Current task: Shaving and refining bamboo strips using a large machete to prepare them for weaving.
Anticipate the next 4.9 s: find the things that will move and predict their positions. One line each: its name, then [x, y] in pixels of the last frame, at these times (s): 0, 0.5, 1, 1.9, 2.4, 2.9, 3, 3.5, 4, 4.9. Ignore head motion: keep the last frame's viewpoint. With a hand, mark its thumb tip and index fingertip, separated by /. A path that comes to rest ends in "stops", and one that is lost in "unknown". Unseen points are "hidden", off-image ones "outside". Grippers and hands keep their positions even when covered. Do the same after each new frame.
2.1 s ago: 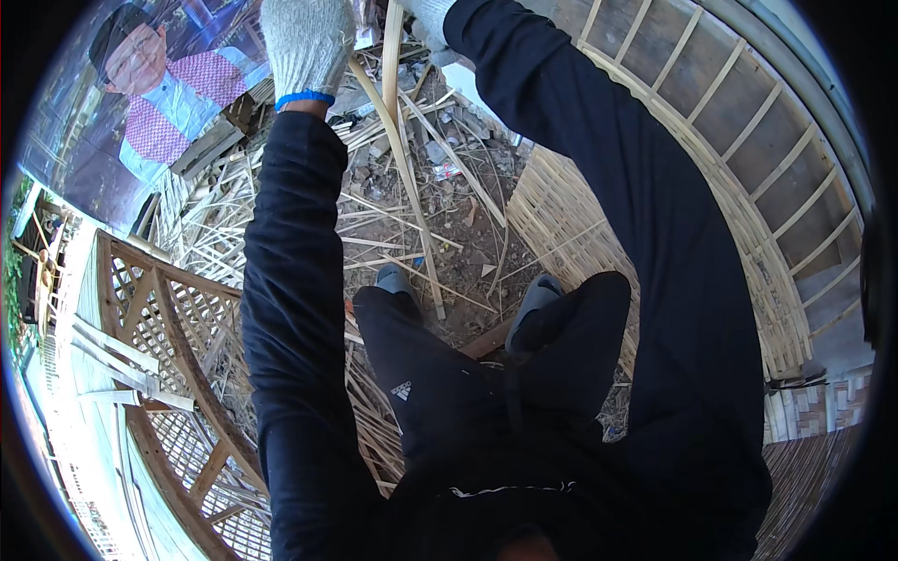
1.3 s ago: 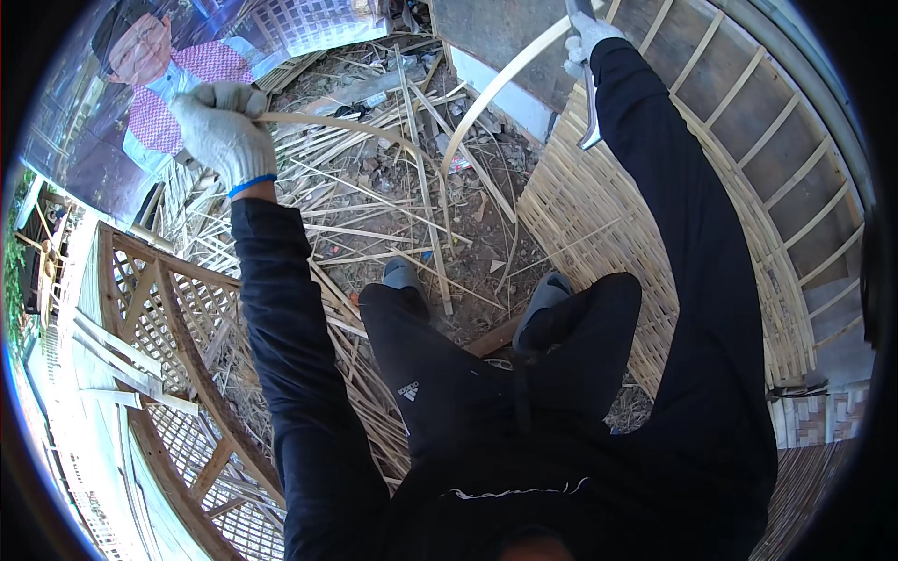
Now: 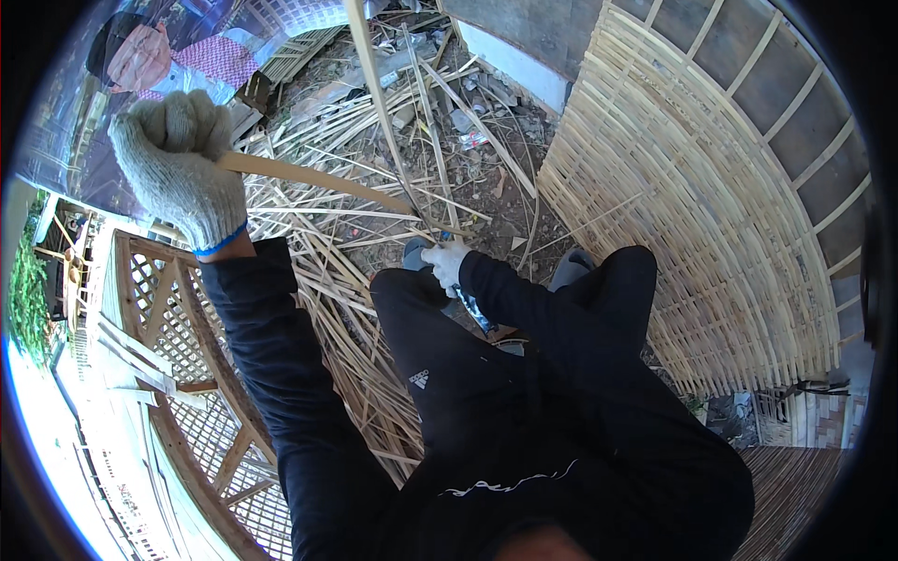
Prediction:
large machete: [425, 222] [435, 201] [394, 216] [556, 23] [629, 53] [642, 78] [632, 67] [628, 56] [738, 146] [762, 188]
thin tan bamboo strip: [316, 178] [311, 173] [294, 165] [353, 111] [335, 160] [318, 172] [315, 148] [433, 67] [400, 111] [356, 193]
thin pale bamboo strip: [370, 77] [370, 77] [370, 77] [527, 76] [571, 114] [573, 132] [572, 124] [591, 98] [631, 170] [640, 210]
left hand: [135, 104]/[161, 151] [127, 149]/[157, 174] [132, 133]/[151, 164] [212, 85]/[219, 111] [177, 167]/[192, 182] [152, 152]/[164, 169] [166, 86]/[180, 92] [455, 68]/[465, 95] [373, 84]/[394, 109] [284, 165]/[303, 175]
right hand: [422, 252]/[430, 256] [424, 243]/[446, 254] [419, 267]/[428, 283] [544, 49]/[561, 58] [604, 90]/[610, 100] [610, 114]/[613, 124] [599, 110]/[604, 118] [599, 88]/[612, 96] [697, 160]/[699, 169] [723, 199]/[725, 207]

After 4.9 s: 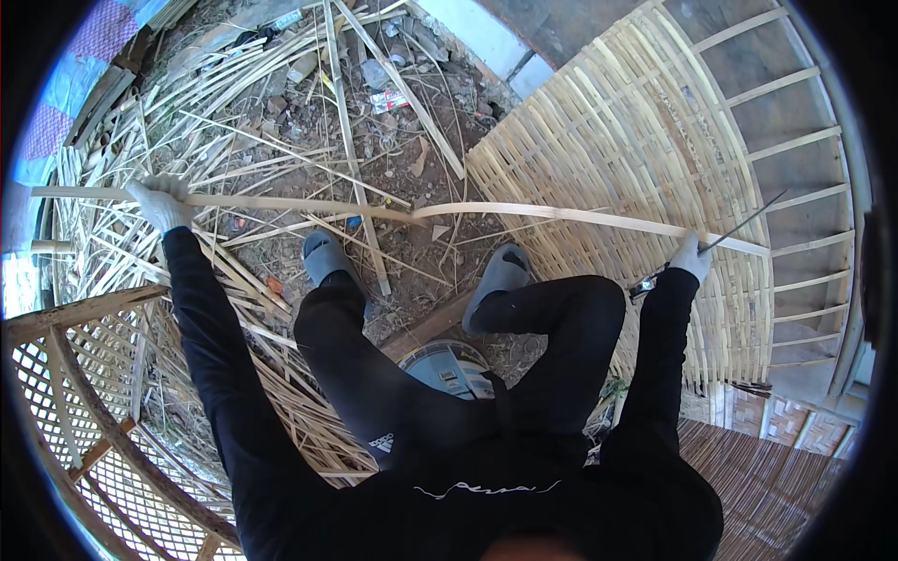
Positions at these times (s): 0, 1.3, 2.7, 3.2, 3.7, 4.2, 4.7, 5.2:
large machete: [734, 229] [430, 268] [403, 237] [372, 168] [417, 256] [414, 251] [414, 259] [430, 257]
thin tan bamboo strip: [232, 201] [269, 63] [282, 95] [285, 102] [220, 139] [206, 207] [220, 217] [201, 300]
thin pale bamboo strip: [596, 219] [477, 108] stops
left hand: [132, 178]/[157, 188] [287, 46]/[321, 86] [269, 39]/[277, 87] [262, 44]/[280, 86] [208, 101]/[228, 138] [168, 173]/[199, 195] [171, 178]/[200, 207] [115, 307]/[165, 319]
right hand: [691, 226]/[688, 231] [449, 329]/[443, 317] [406, 256]/[415, 268] [399, 227]/[404, 232] [420, 286]/[428, 299] [418, 277]/[430, 283] [417, 300]/[423, 313] [438, 281]/[448, 293]

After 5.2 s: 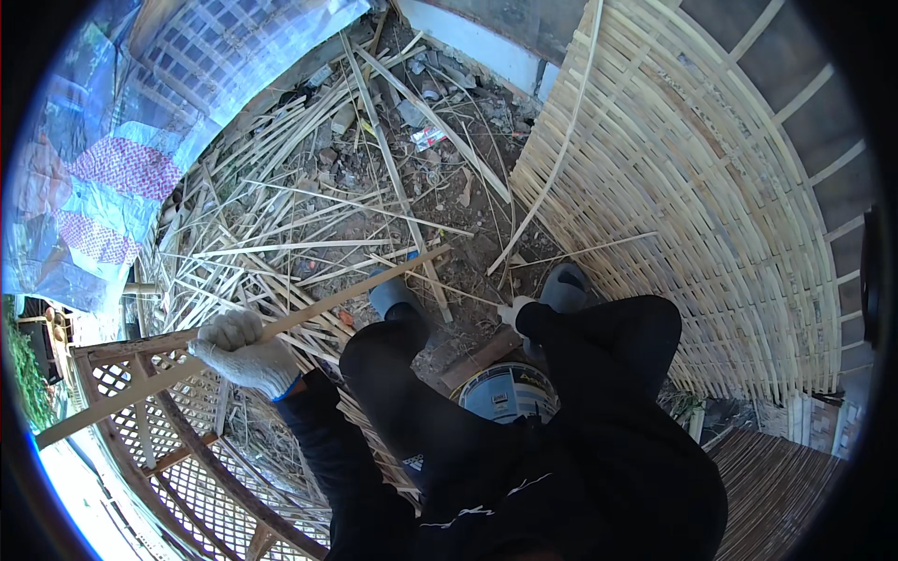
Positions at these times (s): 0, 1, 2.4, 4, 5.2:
large machete: [490, 283] [471, 255] [491, 272] [476, 160] [497, 160]
thin tan bamboo strip: [253, 338] [235, 498] [147, 507] hidden hidden
thin pale bamboo strip: [568, 140] hidden hidden [445, 138] [490, 223]
left hand: [188, 343]/[227, 351] [211, 491]/[242, 486] [131, 511]/[111, 491] [481, 218]/[478, 218] [555, 273]/[550, 270]
right hand: [498, 306]/[510, 317] [485, 284]/[494, 287] [510, 279]/[517, 281] [494, 216]/[503, 215] [508, 225]/[514, 220]

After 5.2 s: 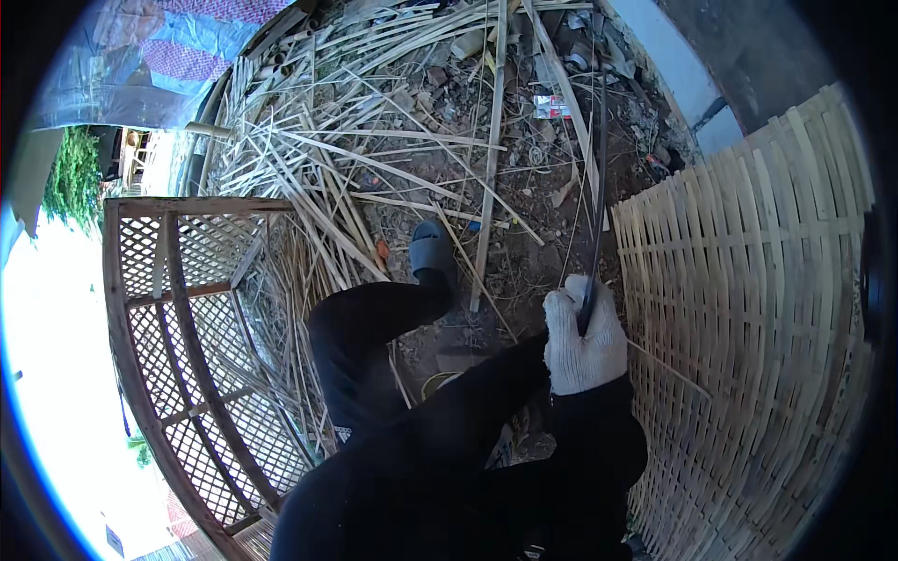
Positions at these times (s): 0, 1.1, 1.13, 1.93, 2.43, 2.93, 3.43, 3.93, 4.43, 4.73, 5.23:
large machete: [599, 203] [593, 195] [598, 194] [591, 190] [588, 183] [599, 197] [572, 191] [604, 206] [594, 209] [623, 185] [622, 204]
wide bamboo slat: [567, 93] [567, 93] [567, 93] [567, 93] [567, 93] [567, 93] [567, 93] [568, 87] [549, 74] [550, 83] [442, 201]
left hand: [598, 331]/[597, 322] [587, 215]/[557, 213] [589, 216]/[560, 217] [593, 225]/[574, 221] [574, 214]/[562, 215] [329, 166]/[322, 168] [399, 167]/[385, 141] [598, 188]/[586, 177] [575, 183]/[563, 177] [545, 219]/[548, 215] [477, 284]/[486, 267]
right hand: [559, 297]/[573, 288] [538, 305]/[571, 280] [542, 305]/[576, 281] [537, 308]/[566, 288] [536, 303]/[564, 283] [527, 286]/[549, 273] [524, 306]/[547, 289] [552, 301]/[572, 292] [540, 295]/[558, 290] [569, 277]/[587, 271] [578, 266]/[585, 272]

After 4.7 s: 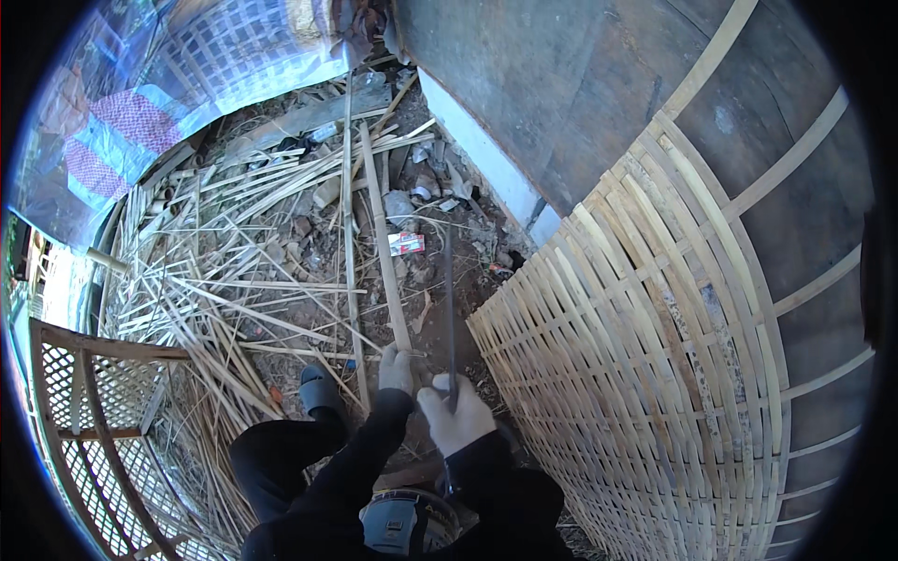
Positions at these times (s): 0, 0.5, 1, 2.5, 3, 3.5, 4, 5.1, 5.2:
large machete: [450, 309] [450, 326] [416, 398] [215, 464] [167, 470] [163, 449] [146, 445] [121, 406] [130, 408]
wide bamboo slat: [383, 238] [188, 554] outside outside outside outside [140, 558] hidden hidden
left hand: [406, 348]/[409, 344] [355, 414]/[360, 400] [310, 491]/[321, 481] [243, 464]/[238, 443] [223, 509]/[211, 496] [214, 509]/[202, 499] [209, 507]/[191, 485] unknown
right hand: [424, 392]/[441, 383] [430, 381]/[439, 384] [411, 428]/[423, 425] [269, 540]/[284, 523] [235, 547]/[245, 520] [238, 537]/[253, 505] [225, 534]/[248, 514] [173, 480]/[202, 455] [166, 466]/[196, 444]

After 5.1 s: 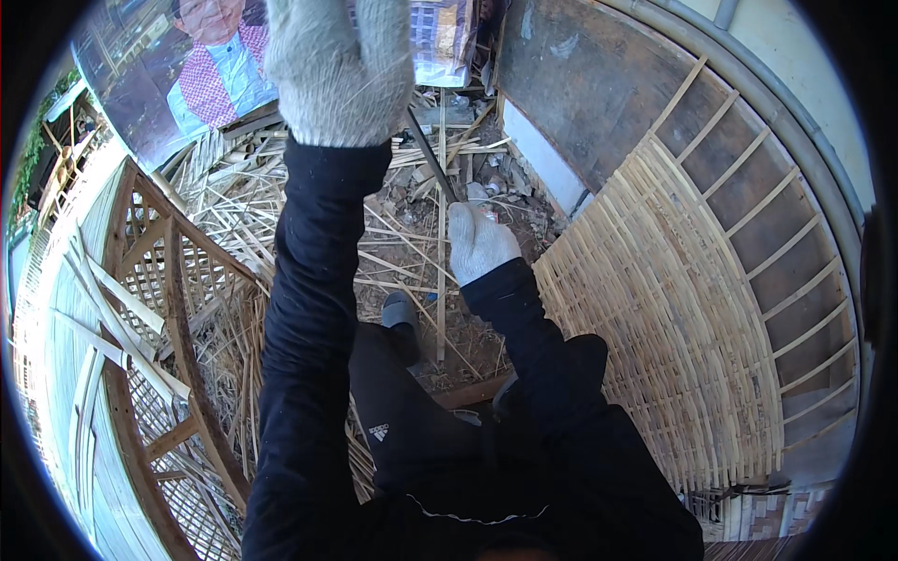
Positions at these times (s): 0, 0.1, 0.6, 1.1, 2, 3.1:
large machete: [429, 158] [429, 166] [416, 142] [421, 143] [431, 154] [614, 78]
wide bamboo slat: hidden hidden [411, 174] [423, 174] [424, 170] [508, 176]
left hand: outside outside [485, 40]/outside [502, 27]/outside [429, 74]/[425, 29] [608, 2]/outside
right hand: [459, 209]/[460, 218] [455, 200]/[456, 211] [439, 178]/[441, 188] [437, 161]/[440, 179] [434, 171]/[451, 187] [601, 93]/[611, 109]

